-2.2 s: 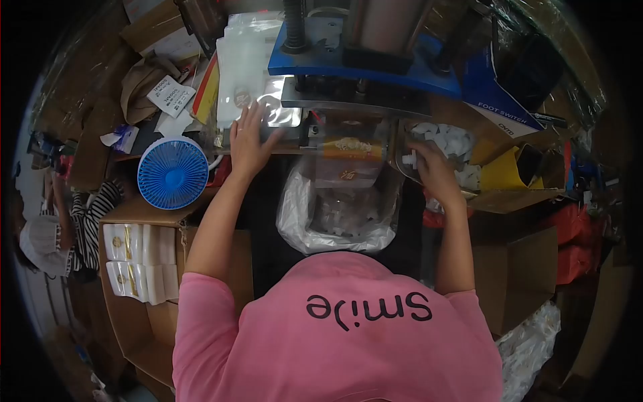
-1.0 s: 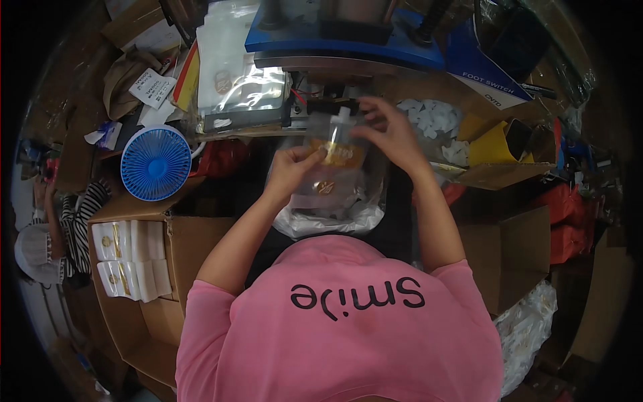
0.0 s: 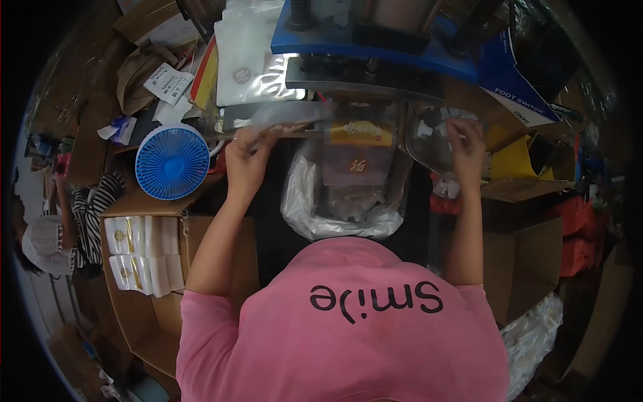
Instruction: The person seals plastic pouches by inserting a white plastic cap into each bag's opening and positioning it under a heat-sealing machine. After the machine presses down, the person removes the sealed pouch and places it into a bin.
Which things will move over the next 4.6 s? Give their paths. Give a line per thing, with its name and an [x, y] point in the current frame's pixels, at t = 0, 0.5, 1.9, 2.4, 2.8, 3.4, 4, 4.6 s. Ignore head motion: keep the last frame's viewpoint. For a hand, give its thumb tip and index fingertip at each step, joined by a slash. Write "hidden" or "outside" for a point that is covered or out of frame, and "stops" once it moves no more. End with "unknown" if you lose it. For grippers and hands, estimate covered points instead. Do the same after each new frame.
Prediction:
clear pouch with gold label: [284, 120] [359, 178] [362, 147] [357, 138] [357, 138] hidden hidden hidden
clear pouch with gold label: hidden hidden [257, 63] [267, 101] [334, 154] [365, 149] [358, 143] hidden
clear pouch with gold label: hidden hidden hidden hidden hidden [264, 88] [267, 110] [352, 173]
white plastic spout cap: [455, 131] [370, 159] [360, 100] [359, 111] [359, 120] hidden hidden hidden
white plastic spout cap: hidden hidden [425, 134] [434, 128] [378, 144] [362, 103] hidden hidden
white plastic spout cap: hidden hidden hidden hidden hidden hidden [444, 134] [367, 130]
left hand: [275, 138]/[276, 134] [345, 182]/[345, 180] [351, 127]/[354, 136] [282, 134]/[272, 108] [321, 169]/[321, 166] [349, 119]/[354, 129] [266, 135]/[269, 128] [344, 159]/[341, 163]
right hand: [450, 128]/[449, 120] [368, 154]/[367, 145] [427, 136]/[424, 121] [430, 132]/[433, 121] [383, 148]/[385, 131] [451, 142]/[457, 133] [444, 140]/[445, 130] [386, 138]/[383, 125]

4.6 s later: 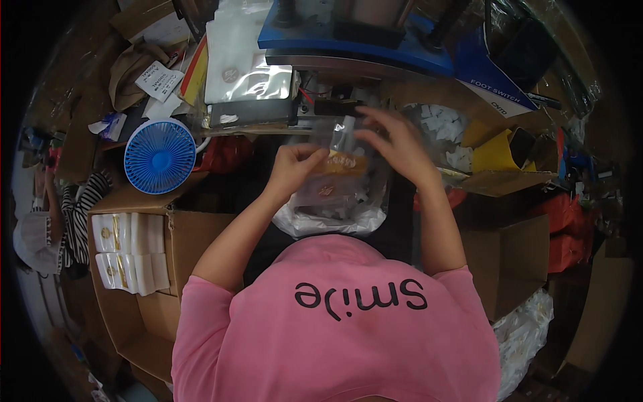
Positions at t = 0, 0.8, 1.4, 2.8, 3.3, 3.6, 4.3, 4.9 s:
clear pouch with gold label: [334, 166] [340, 136] hidden hidden hidden hidden hidden hidden
clear pouch with gold label: [247, 65] [249, 102] [330, 173] [340, 134] hidden hidden hidden hidden
clear pouch with gold label: hidden hidden [247, 65] [250, 97] [331, 166] [338, 156] [341, 131] hidden
clear pouch with gold label: hidden hidden hidden hidden hidden [248, 68] [250, 88] [323, 137]
white plastic spout cap: hidden [415, 124] [344, 140] hidden hidden hidden hidden hidden
white plastic spout cap: hidden hidden hidden [433, 125] [350, 152] [348, 110] hidden hidden
left hand: [325, 152]/[323, 158] [258, 128]/[252, 113] [317, 167]/[319, 165] [253, 127]/[248, 116] [315, 170]/[316, 163] [321, 140]/[324, 144] [275, 130]/[263, 100] [304, 150]/[305, 147]
right hand: [366, 130]/[364, 119] [411, 128]/[414, 120] [346, 141]/[344, 132] [434, 126]/[432, 122] [359, 155]/[354, 140] [372, 128]/[372, 114] [437, 135]/[435, 133] [417, 128]/[417, 115]

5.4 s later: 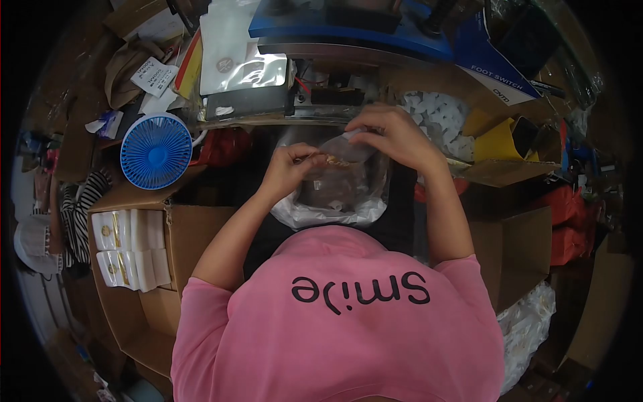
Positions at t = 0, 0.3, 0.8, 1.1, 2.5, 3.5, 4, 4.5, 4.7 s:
clear pouch with gold label: [340, 156] [344, 153] [342, 133] [339, 124] hidden hidden hidden hidden hidden
clear pouch with gold label: hidden hidden [237, 49] [237, 54] [333, 135] [333, 131] hidden hidden hidden
clear pouch with gold label: hidden hidden hidden hidden [239, 59] [272, 104] [330, 162] [340, 131] [335, 120]
white plastic spout cap: hidden hidden [401, 116] [411, 102] [339, 89] [337, 89] hidden hidden hidden
white plastic spout cap: hidden hidden hidden hidden hidden [420, 105] [347, 124] hidden hidden
left hand: [321, 161]/[323, 157] [327, 154]/[328, 152] [327, 107]/[333, 114] [265, 89]/[252, 74] [326, 119]/[326, 124] [263, 120]/[266, 115] [322, 151]/[322, 150] [324, 104]/[325, 110] [276, 100]/[264, 87]
right hand: [357, 142]/[355, 130] [361, 137]/[359, 127] [407, 123]/[407, 109] [407, 113]/[411, 99] [386, 104]/[392, 92] [429, 105]/[426, 94] [353, 125]/[346, 113] [434, 98]/[416, 90] [425, 100]/[413, 92]

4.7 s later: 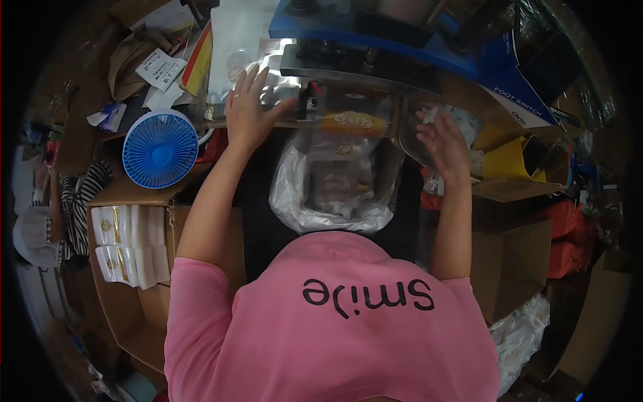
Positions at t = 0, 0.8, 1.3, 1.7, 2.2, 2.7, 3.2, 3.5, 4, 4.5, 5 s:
clear pouch with gold label: [252, 68] [346, 162] [349, 134] [349, 134] hidden hidden hidden hidden hidden hidden hidden
clear pouch with gold label: hidden hidden [252, 48] [253, 89] [342, 176] [354, 138] [354, 134] [354, 134] hidden hidden hidden
clear pouch with gold label: hidden hidden hidden hidden hidden [252, 54] [260, 98] [315, 129] [347, 151] [352, 136] [352, 136]
clear pouch with gold label: hidden hidden hidden hidden hidden hidden hidden hidden hidden [251, 55] [265, 101]
white plastic spout cap: [428, 115] [364, 118] hidden hidden hidden hidden hidden hidden hidden hidden hidden
white plastic spout cap: hidden hidden [418, 117] [432, 119] [359, 146] [357, 127] [356, 109] [355, 98] hidden hidden hidden
white plastic spout cap: hidden hidden hidden hidden hidden hidden [431, 126] [393, 124] [359, 105] hidden hidden
left hand: [289, 103]/[277, 88] [337, 150]/[338, 150] [306, 92]/[303, 83] [254, 123]/[255, 111] [334, 170]/[333, 166] [347, 111]/[349, 116] [260, 125]/[257, 104] [302, 150]/[301, 146] [341, 144]/[339, 149] [306, 97]/[302, 86] [259, 119]/[264, 109]
right hand: [442, 114]/[430, 104] [379, 130]/[381, 113] [417, 119]/[419, 112] [426, 123]/[425, 111] [361, 151]/[361, 137] [433, 132]/[440, 128] [431, 127]/[434, 115] [400, 128]/[402, 97] [388, 126]/[393, 99] [434, 141]/[439, 132] [433, 126]/[433, 117]

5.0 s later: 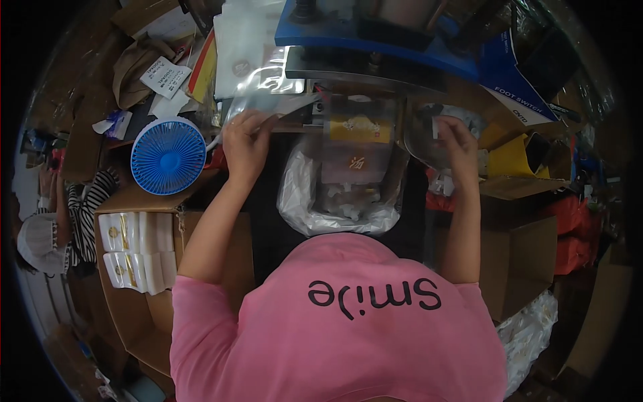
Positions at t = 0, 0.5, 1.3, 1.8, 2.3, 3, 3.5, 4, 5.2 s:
clear pouch with gold label: [271, 107] [353, 169] [357, 135] hidden hidden hidden hidden hidden hidden
clear pouch with gold label: hidden [261, 59] [260, 77] [344, 146] [356, 168] [356, 134] [356, 134] hidden hidden
clear pouch with gold label: hidden hidden hidden hidden [262, 61] [261, 84] [342, 152] [363, 146] hidden
clear pouch with gold label: hidden hidden hidden hidden hidden hidden hidden [260, 61] [354, 172]
white plastic spout cap: [438, 129] [370, 144] hidden hidden hidden hidden hidden hidden hidden
white plastic spout cap: hidden hidden [442, 125] [430, 124] [370, 125] [364, 124] [360, 123] hidden hidden
white plastic spout cap: hidden hidden hidden hidden [413, 129] [435, 124] [381, 137] [362, 95] hidden
left hand: [266, 124]/[270, 115] [339, 168]/[341, 166] [286, 123]/[272, 93] [324, 160]/[324, 158] [345, 156]/[345, 156] [283, 121]/[271, 93] [326, 163]/[322, 163] [350, 129]/[350, 135] [342, 183]/[343, 178]
right hand: [436, 127]/[436, 118] [370, 154]/[366, 136] [437, 131]/[444, 124] [444, 124]/[441, 116] [386, 133]/[381, 114] [442, 121]/[439, 112] [389, 140]/[387, 125] [437, 120]/[442, 108] [369, 161]/[366, 151]

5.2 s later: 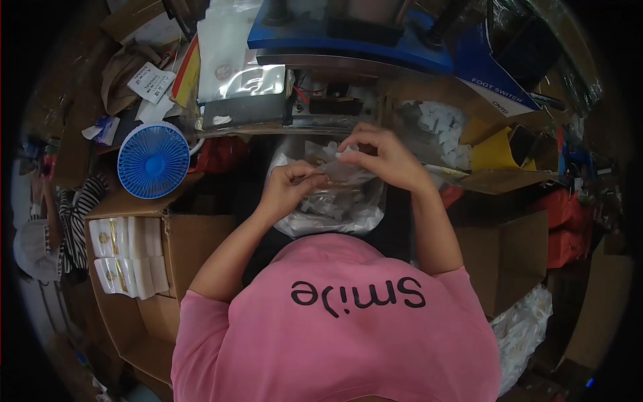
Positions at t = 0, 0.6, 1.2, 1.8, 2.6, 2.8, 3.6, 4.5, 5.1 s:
clear pouch with gold label: [333, 171] [337, 163] [335, 138] [335, 138] hidden hidden hidden hidden hidden
clear pouch with gold label: [240, 62] [240, 62] [236, 61] [301, 146] [335, 133] [335, 133] hidden hidden hidden
clear pouch with gold label: hidden hidden hidden [237, 61] [237, 61] [241, 84] [336, 144] [335, 138] hidden
clear pouch with gold label: hidden hidden hidden hidden hidden hidden [239, 54] [266, 116] [342, 154]
white plastic spout cap: [347, 153] [353, 123] [344, 123] [334, 123] hidden hidden hidden hidden hidden
white plastic spout cap: hidden hidden hidden hidden hidden [408, 117] [339, 97] hidden hidden
white plastic spout cap: hidden hidden hidden hidden hidden hidden hidden [398, 114] [372, 125]
left hand: [321, 182]/[323, 177] [331, 154]/[332, 156] [274, 88]/[255, 63] [301, 167]/[301, 163] [292, 99]/[288, 91] [262, 122]/[250, 103] [327, 130]/[327, 137] [255, 134]/[251, 131] [326, 153]/[326, 151]
right hand: [346, 158]/[343, 149] [358, 134]/[357, 122] [415, 123]/[419, 115] [354, 141]/[354, 123] [407, 115]/[407, 105] [413, 115]/[412, 107] [400, 115]/[407, 101] [398, 120]/[400, 112] [376, 129]/[374, 117]

